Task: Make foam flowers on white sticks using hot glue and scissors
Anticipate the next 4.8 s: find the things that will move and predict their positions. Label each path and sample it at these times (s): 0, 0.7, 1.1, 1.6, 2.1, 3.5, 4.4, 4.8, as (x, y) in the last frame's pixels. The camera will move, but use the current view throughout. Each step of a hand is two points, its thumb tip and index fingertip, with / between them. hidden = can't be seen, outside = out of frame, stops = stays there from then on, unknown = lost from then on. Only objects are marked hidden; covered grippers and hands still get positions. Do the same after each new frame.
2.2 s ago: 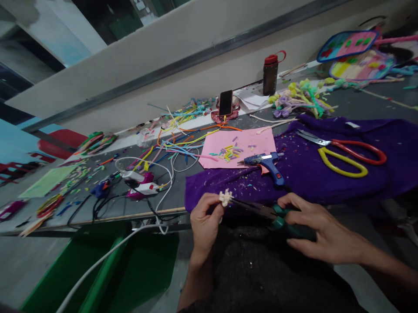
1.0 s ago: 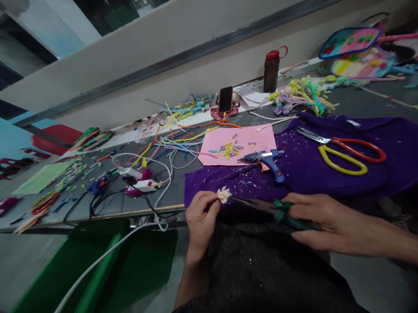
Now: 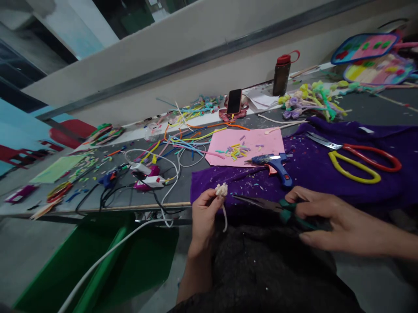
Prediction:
right hand: (303, 238)/(307, 235) (294, 247)/(299, 244) (294, 247)/(300, 245) (296, 251)/(295, 247) (295, 249)/(300, 247) (291, 244)/(298, 247) (299, 238)/(309, 236) (298, 243)/(307, 241)

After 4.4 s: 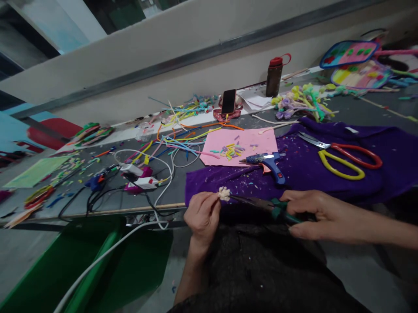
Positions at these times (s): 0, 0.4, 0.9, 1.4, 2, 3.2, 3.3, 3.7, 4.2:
white flower on white stem: (224, 194) (217, 194) (221, 197) (220, 198) (220, 201) (228, 203) stops
green-handled long-nose pliers: (272, 207) (269, 209) (269, 210) (271, 211) (269, 216) stops
left hand: (218, 202)/(220, 197) (216, 200)/(218, 198) (220, 203)/(223, 206) (219, 202)/(223, 202) (221, 204)/(225, 206) (224, 207)/(228, 207) (224, 207)/(229, 207) (222, 208)/(228, 205) (221, 208)/(227, 204)
right hand: (293, 234)/(302, 232) (292, 239)/(301, 237) (292, 238)/(300, 236) (294, 239)/(302, 239) (294, 244)/(300, 244) (295, 243)/(304, 240) (295, 243)/(304, 240) (294, 242)/(302, 240) (291, 241)/(302, 242)

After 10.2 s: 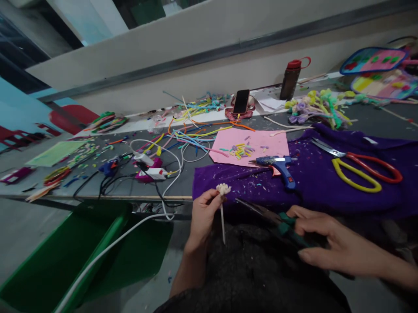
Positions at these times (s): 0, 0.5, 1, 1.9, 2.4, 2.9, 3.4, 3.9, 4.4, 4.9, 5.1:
white flower on white stem: (223, 190) (202, 182) (201, 180) (201, 180) (213, 176) (227, 166) (234, 159) (242, 167) (233, 169) (245, 182) (248, 187)
green-handled long-nose pliers: (278, 220) (275, 230) (271, 233) (278, 228) (340, 158) (309, 157) (319, 165) stops
left hand: (223, 196)/(224, 196) (206, 188)/(210, 189) (203, 186)/(209, 188) (206, 186)/(210, 188) (217, 182)/(220, 184) (230, 173)/(235, 176) (237, 167)/(244, 166) (249, 174)/(252, 176) (242, 173)/(242, 171) (257, 195)/(252, 173) (258, 195)/(254, 175)
right hand: (300, 253)/(310, 250) (296, 261)/(302, 259) (289, 262)/(298, 262) (301, 258)/(309, 256) (344, 178)/(351, 180) (315, 170)/(321, 169) (238, 185)/(240, 188) (249, 189)/(252, 196) (260, 207)/(262, 213) (255, 197)/(256, 202) (259, 201)/(262, 208)

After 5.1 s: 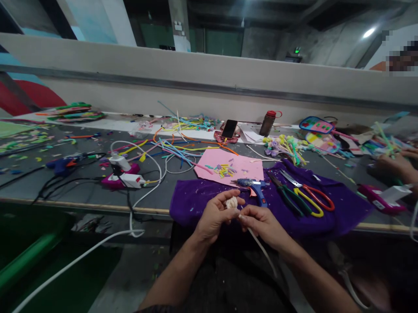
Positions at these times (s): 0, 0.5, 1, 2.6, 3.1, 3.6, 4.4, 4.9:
white flower on white stem: (232, 203) (234, 208) (239, 204) (256, 192) (258, 183) (268, 151) (252, 162) (250, 157)
left hand: (241, 210)/(238, 193) (241, 215)/(238, 199) (244, 211)/(241, 195) (261, 258)/(283, 247) unknown
right hand: (241, 217)/(242, 225) (242, 218)/(242, 225) (246, 216)/(243, 222) (269, 213)/(270, 219) (271, 203)/(272, 208) (284, 163)/(284, 163) (266, 161)/(266, 163) (247, 162)/(246, 166)

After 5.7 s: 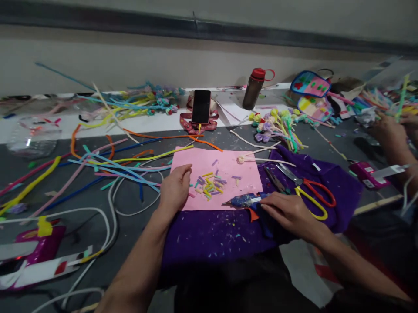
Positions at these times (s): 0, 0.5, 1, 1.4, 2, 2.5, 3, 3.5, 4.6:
blue hot glue gun: (255, 202) (252, 202) (262, 193) (270, 188) (254, 181) (244, 181) (258, 180) (260, 180) (261, 189)
left hand: (189, 174)/(192, 166) (195, 176)/(194, 169) (196, 179)/(196, 173) (191, 172)/(191, 163) (219, 189)/(223, 183) (224, 196)/(229, 193) (230, 204)/(233, 200) (230, 206)/(234, 202) (242, 220)/(245, 212)
right hand: (265, 207)/(259, 205) (259, 217)/(261, 192) (272, 208)/(276, 192) (278, 206)/(274, 201) (267, 196)/(248, 200) (258, 200)/(249, 193) (273, 193)/(262, 192) (271, 201)/(262, 190) (277, 196)/(269, 188)

